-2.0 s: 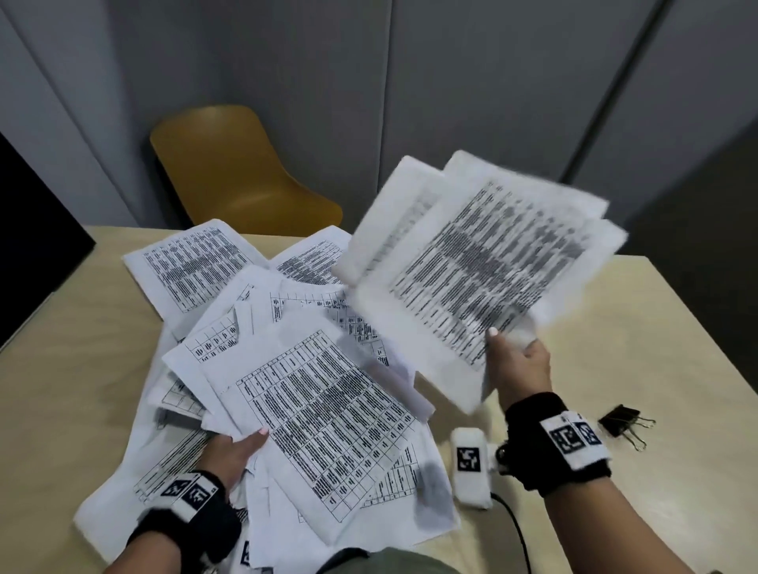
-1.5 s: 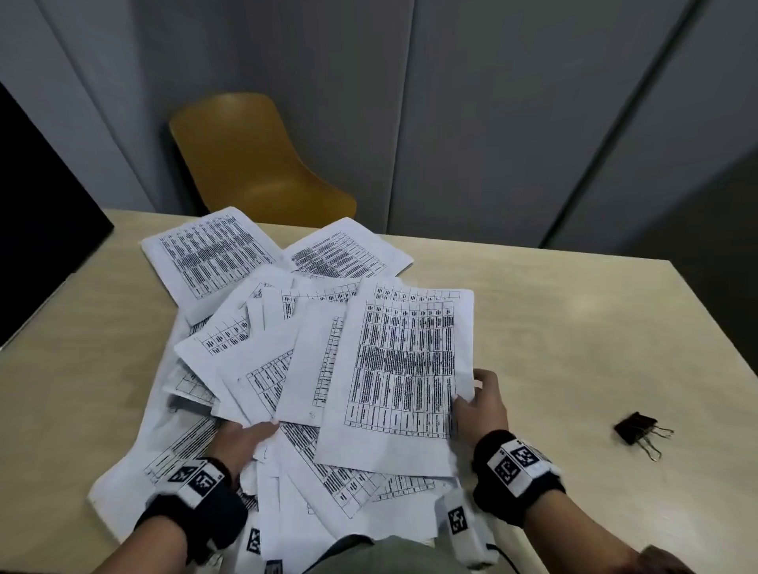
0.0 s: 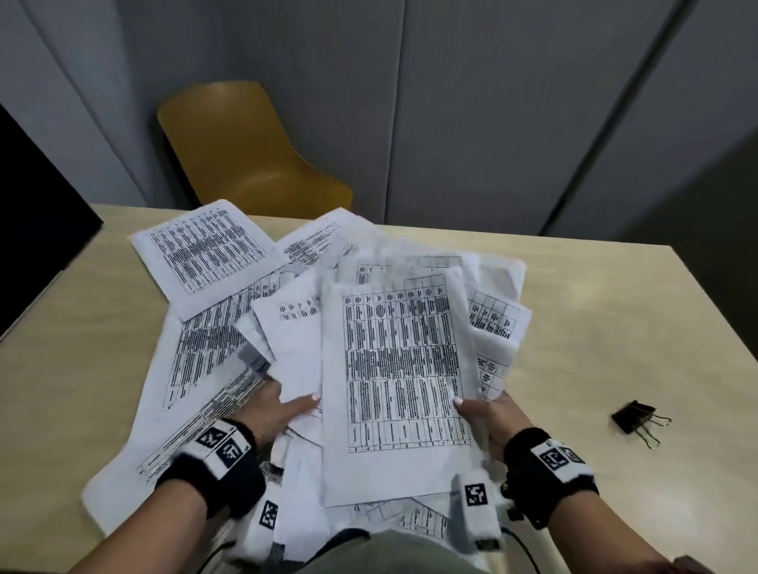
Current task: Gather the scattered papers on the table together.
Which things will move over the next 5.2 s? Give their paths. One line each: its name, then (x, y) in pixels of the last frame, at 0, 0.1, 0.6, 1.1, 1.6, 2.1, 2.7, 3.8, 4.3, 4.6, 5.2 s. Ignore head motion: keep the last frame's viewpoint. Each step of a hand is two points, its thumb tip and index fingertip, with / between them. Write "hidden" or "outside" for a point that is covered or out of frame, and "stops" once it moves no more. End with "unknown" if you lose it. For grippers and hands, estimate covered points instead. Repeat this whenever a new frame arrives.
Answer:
pile of printed white papers: (385, 373) (402, 373) (399, 374) (402, 375) (407, 378) (405, 381) (405, 374) (417, 358) (420, 343) (425, 342) (419, 350)
left hand: (325, 394)/(303, 396) (301, 380)/(296, 376) (281, 408)/(255, 371) (282, 434)/(241, 372) (275, 424)/(263, 394) (266, 414)/(245, 387) (229, 260)/(229, 230) (276, 305)/(259, 287) (290, 362)/(281, 342) (270, 349)/(252, 327) (297, 375)/(259, 340)
right hand: (458, 407)/(467, 414) (464, 402)/(470, 406) (467, 407)/(471, 418) (470, 409)/(471, 415) (490, 415)/(494, 421) (486, 418)/(493, 423) (481, 418)/(494, 421) (490, 401)/(505, 400) (488, 376)/(495, 386) (499, 382)/(503, 388) (493, 383)/(494, 388)

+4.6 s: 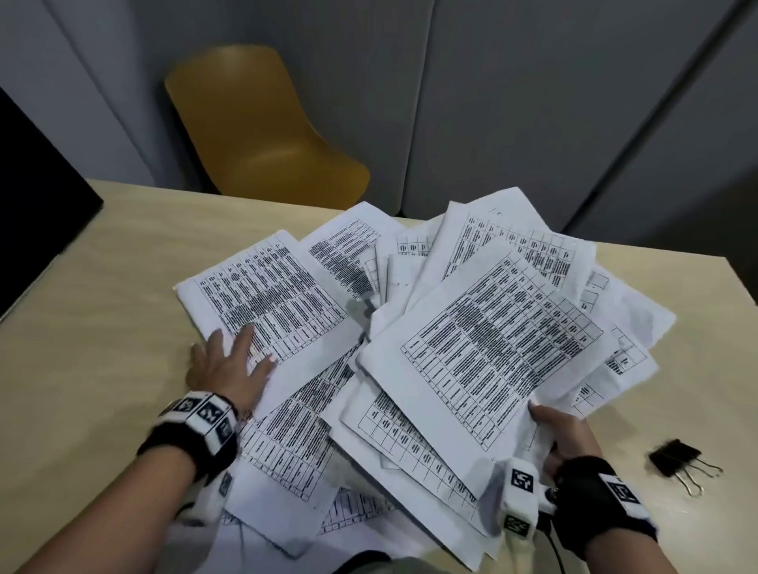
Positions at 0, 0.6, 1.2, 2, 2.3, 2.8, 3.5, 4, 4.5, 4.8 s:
pile of printed white papers: (444, 361) (437, 369) (432, 381) (410, 384) (406, 392) (421, 353) (423, 382) (443, 374) (452, 373) (439, 385)
left hand: (275, 360)/(257, 333) (302, 389)/(263, 346) (304, 407)/(256, 365) (207, 382)/(223, 371) (126, 317)/(165, 297) (319, 284)/(333, 265) (310, 331)/(278, 306) (311, 383)/(307, 353) (339, 363)/(325, 336) (306, 352)/(284, 317)
right hand: (522, 409)/(527, 417) (516, 410)/(516, 415) (515, 414)/(527, 410) (514, 413)/(522, 405) (516, 416)/(527, 407) (514, 420)/(522, 412) (494, 428)/(506, 422) (518, 413)/(524, 406) (523, 422)/(529, 412) (516, 421)/(527, 414)

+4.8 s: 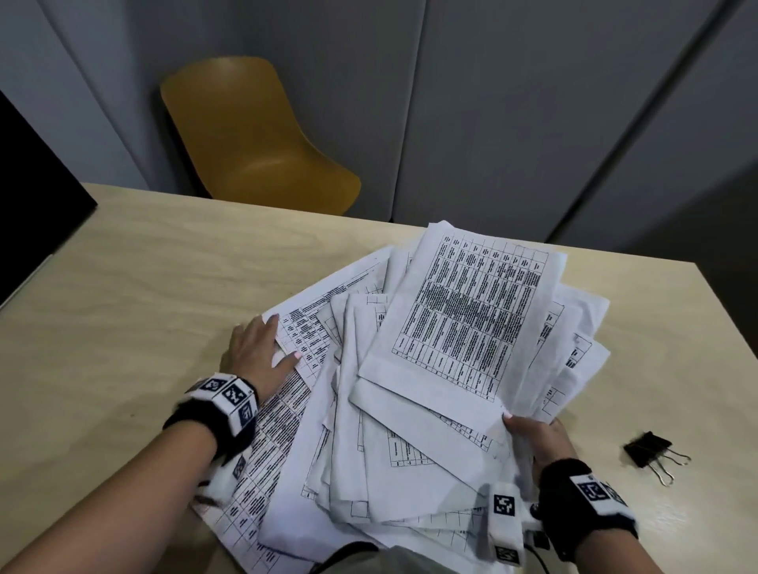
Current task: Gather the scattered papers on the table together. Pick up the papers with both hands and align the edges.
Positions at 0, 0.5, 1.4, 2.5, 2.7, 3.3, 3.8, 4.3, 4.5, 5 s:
pile of printed white papers: (426, 385) (416, 406) (419, 405) (401, 405) (395, 409) (411, 317) (393, 410) (370, 395) (369, 400) (360, 402)
left hand: (297, 353)/(276, 319) (313, 389)/(278, 350) (298, 344)/(297, 337) (329, 405)/(305, 392) (322, 422)/(316, 399) (306, 372)/(298, 336) (277, 426)/(277, 417) (311, 411)/(292, 392) (294, 417)/(284, 396) (273, 415)/(268, 387)
right hand: (500, 420)/(511, 413) (499, 425)/(506, 417) (500, 437)/(506, 425) (469, 439)/(477, 423) (452, 442)/(457, 423) (453, 381)/(469, 366) (468, 429)/(478, 426) (421, 417)/(442, 401) (462, 358)/(482, 363) (487, 399)/(497, 381)

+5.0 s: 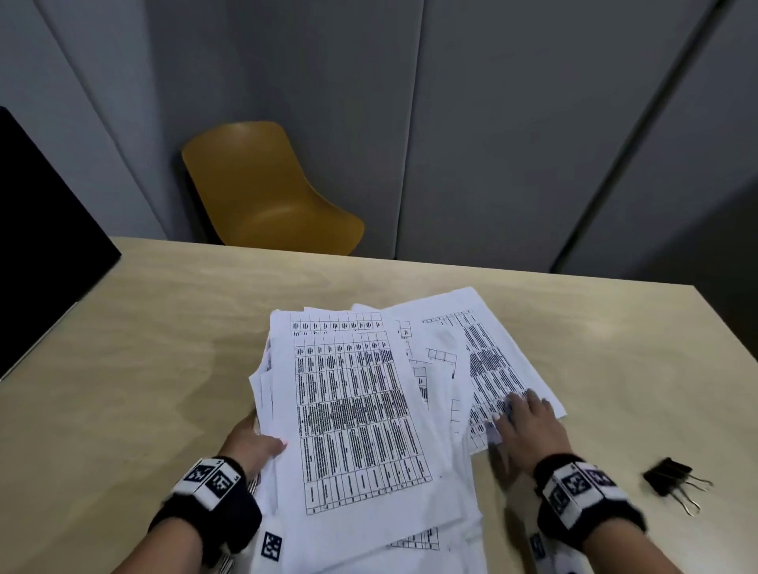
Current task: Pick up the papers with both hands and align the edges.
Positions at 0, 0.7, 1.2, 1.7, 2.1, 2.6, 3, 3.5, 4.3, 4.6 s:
pile of printed white papers: (367, 432) (371, 428) (369, 429) (377, 395) (415, 322) (392, 351) (360, 372) (363, 368) (442, 366) (438, 404)
left hand: (281, 448)/(276, 421) (291, 441)/(286, 419) (295, 444)/(286, 418) (308, 416)/(297, 388) (277, 418)/(297, 373) (311, 412)/(295, 417) (249, 448)/(274, 403) (243, 449)/(273, 397) (344, 424)/(316, 379) (306, 355)/(279, 337)
right hand: (494, 425)/(503, 406) (442, 423)/(467, 419) (482, 466)/(480, 468) (449, 418)/(454, 403) (503, 414)/(485, 353) (465, 411)/(467, 353) (439, 451)/(434, 388) (447, 427)/(437, 378) (519, 404)/(508, 364) (556, 442)/(505, 354)

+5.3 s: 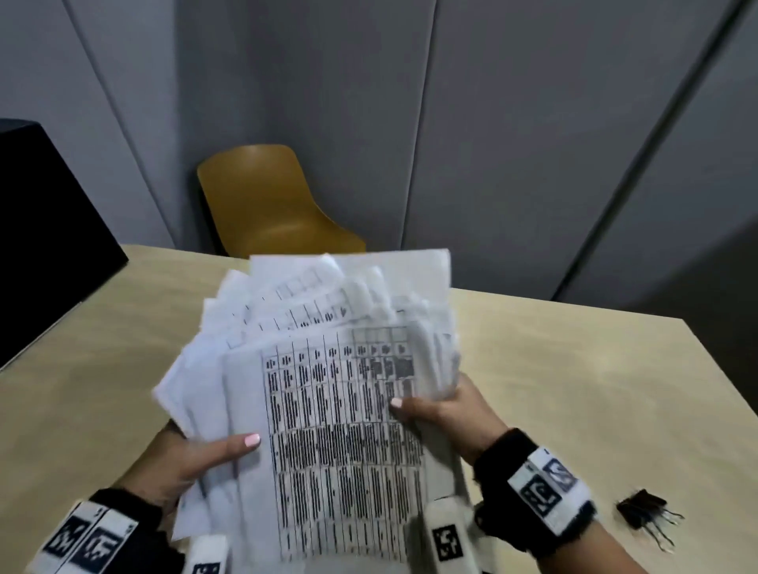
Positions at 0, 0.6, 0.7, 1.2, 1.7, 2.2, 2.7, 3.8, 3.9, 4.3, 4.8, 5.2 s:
pile of printed white papers: (329, 414) (321, 472) (323, 475) (322, 456) (345, 468) (386, 340) (387, 370) (417, 456) (413, 457) (411, 460) (397, 466) (398, 465)
left hand: (272, 457)/(266, 413) (249, 474)/(237, 465) (251, 478)/(239, 463) (249, 457)/(252, 437) (279, 463)/(277, 442) (274, 411)/(288, 370) (297, 437)/(315, 389) (303, 409)/(308, 426) (307, 426)/(299, 443) (298, 408)/(299, 449) (308, 442)/(306, 450) (348, 478)/(339, 450)
right hand: (390, 412)/(399, 395) (378, 390)/(395, 387) (379, 404)/(389, 397) (429, 433)/(425, 435) (405, 469)/(417, 467) (457, 419)/(454, 386) (475, 438)/(462, 412) (499, 466)/(498, 450) (497, 468)/(495, 453) (493, 473)/(493, 460) (470, 491)/(477, 475) (455, 490)/(466, 466)

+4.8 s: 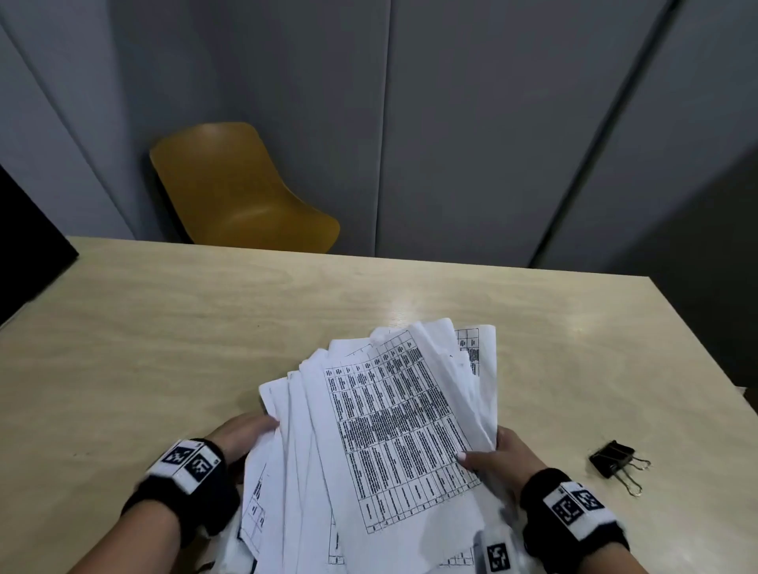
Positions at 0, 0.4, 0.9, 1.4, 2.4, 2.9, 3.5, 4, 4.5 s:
pile of printed white papers: (379, 444) (380, 443) (390, 406) (406, 344) (390, 338) (381, 336) (423, 353) (436, 353) (442, 371)
left hand: (287, 429)/(286, 438) (328, 462)/(320, 434) unknown
right hand: (452, 461)/(459, 445) (437, 462)/(447, 438) unknown

